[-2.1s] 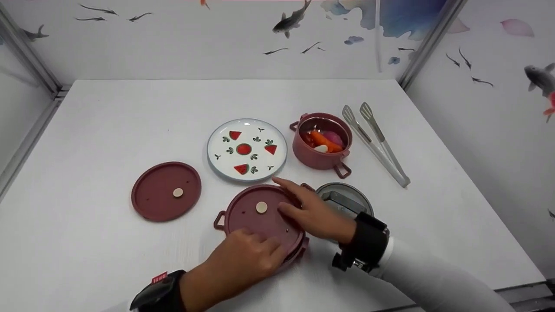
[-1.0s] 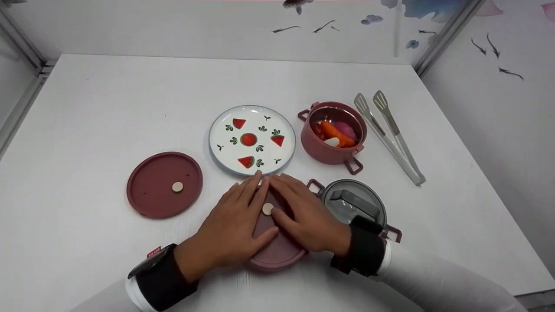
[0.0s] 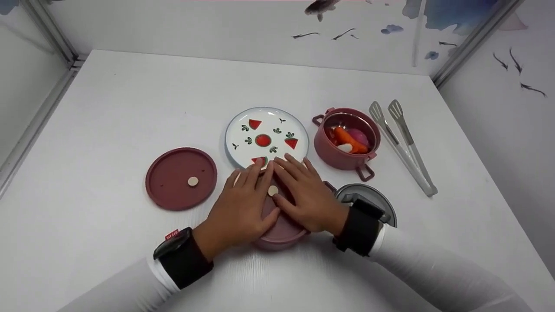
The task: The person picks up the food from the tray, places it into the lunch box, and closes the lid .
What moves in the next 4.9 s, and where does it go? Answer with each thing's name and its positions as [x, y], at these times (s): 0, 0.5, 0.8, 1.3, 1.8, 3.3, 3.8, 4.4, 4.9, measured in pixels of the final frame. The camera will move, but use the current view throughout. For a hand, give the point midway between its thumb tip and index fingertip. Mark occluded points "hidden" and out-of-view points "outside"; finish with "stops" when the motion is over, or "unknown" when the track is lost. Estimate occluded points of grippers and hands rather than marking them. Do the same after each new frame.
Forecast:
maroon inner lid with cream valve: [275, 206] [275, 206] [290, 212] stops
maroon inner lid with cream valve: [181, 179] [181, 179] [181, 179] [181, 178] [299, 132] [350, 130] stops
left hand: [280, 186] [276, 183] [212, 158] [164, 156] [275, 106] [351, 117] stops
right hand: [276, 179] [276, 181] [272, 182] [273, 182] [335, 120] [357, 117] stops

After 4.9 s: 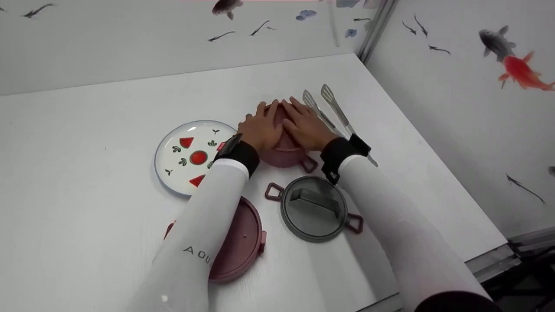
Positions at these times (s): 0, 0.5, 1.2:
right hand: [289, 111] [309, 137] unknown

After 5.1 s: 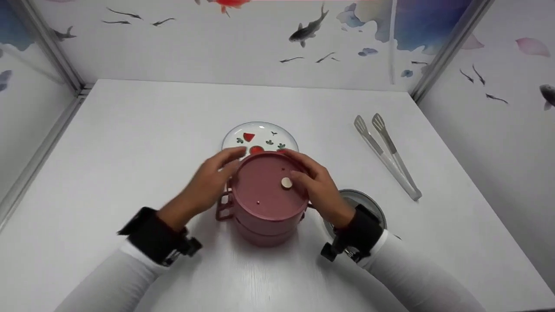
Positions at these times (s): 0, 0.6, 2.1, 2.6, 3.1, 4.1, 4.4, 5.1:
pink lunch box tier with vegetables: [269, 198] [262, 192] [261, 190] [265, 191] [259, 187] [253, 196] stops
gray transparent lid with handle and clasps: [358, 213] [358, 213] [358, 213] [358, 213] [358, 213] [358, 213] [341, 214] [326, 166]
left hand: [249, 159] [258, 160] [250, 173] [252, 171] [249, 168] [249, 168] [250, 168] [251, 163]
right hand: [292, 161] [290, 162] [292, 162] [296, 164] [292, 162] [319, 176] [343, 201] [341, 155]

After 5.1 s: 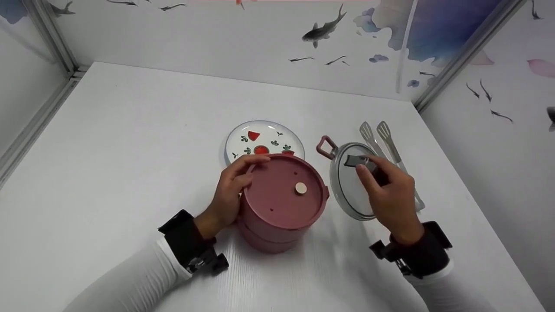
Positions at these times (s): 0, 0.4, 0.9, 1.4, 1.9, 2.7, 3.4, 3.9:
gray transparent lid with handle and clasps: [359, 181] [300, 183] [280, 188] [280, 188] [281, 189] [283, 187] [288, 188] [289, 185]
left hand: [265, 168] [258, 162] [262, 163] [262, 162] [262, 162] [237, 146] [275, 172] [267, 175]
right hand: [360, 166] [292, 164] [268, 171] [267, 173] [267, 175] [274, 170] [289, 168] [302, 170]

